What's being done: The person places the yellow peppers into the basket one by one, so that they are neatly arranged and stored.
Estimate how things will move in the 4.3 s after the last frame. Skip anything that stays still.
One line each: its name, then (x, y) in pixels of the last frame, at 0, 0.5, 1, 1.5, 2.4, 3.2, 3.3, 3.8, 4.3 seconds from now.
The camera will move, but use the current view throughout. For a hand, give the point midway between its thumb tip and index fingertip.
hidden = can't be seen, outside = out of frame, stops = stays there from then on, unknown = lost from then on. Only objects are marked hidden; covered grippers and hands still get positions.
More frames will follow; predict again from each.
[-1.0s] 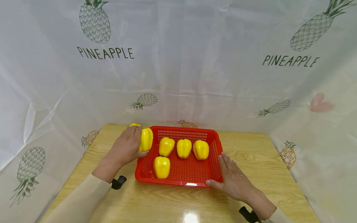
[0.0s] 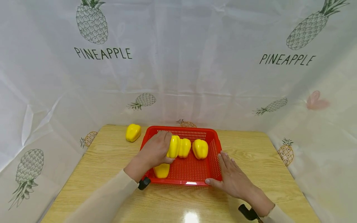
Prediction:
yellow bell pepper: (173, 147) (180, 151) (183, 159) (185, 163) (184, 166) stops
left hand: (173, 149) (180, 155) (183, 162) (185, 168) stops

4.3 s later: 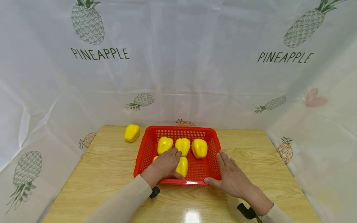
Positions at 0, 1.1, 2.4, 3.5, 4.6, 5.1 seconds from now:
yellow bell pepper: (132, 133) (133, 132) (134, 130) (130, 142) (125, 147) (125, 147)
left hand: (183, 170) (136, 132) (134, 129) (131, 143) (123, 148) (123, 147)

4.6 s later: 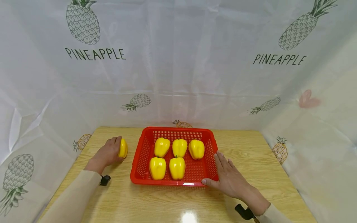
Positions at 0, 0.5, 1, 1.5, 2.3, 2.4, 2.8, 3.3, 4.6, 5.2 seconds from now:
yellow bell pepper: (122, 148) (122, 148) (124, 143) (128, 136) (140, 134) (141, 135) (148, 135) (159, 137) (193, 154) (199, 164)
left hand: (120, 149) (120, 148) (122, 143) (126, 136) (139, 136) (141, 136) (147, 136) (160, 138) (196, 155) (203, 165)

